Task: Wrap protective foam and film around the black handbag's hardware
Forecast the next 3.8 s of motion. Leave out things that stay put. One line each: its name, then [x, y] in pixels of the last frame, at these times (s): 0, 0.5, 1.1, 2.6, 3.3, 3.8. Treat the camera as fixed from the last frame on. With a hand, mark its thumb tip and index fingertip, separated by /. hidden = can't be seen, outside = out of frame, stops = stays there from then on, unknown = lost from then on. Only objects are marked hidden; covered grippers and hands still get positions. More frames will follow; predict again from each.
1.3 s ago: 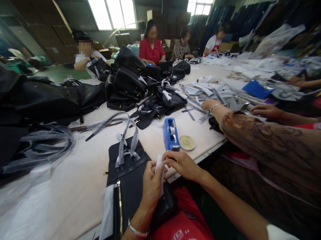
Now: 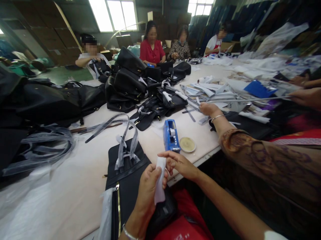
white foam wrap: [160, 179] [158, 179] [153, 180] [158, 180] [161, 182] [157, 184]
left hand: [161, 167]/[163, 170] [152, 172]/[163, 175] [154, 175]/[159, 174] [157, 173]/[160, 177] [166, 180]/[165, 172] [156, 171]/[163, 177]
right hand: [165, 161]/[159, 158] [161, 159]/[159, 157] [159, 186]/[155, 167] [176, 159]/[177, 162] [167, 177]/[156, 167] [163, 175]/[156, 168]

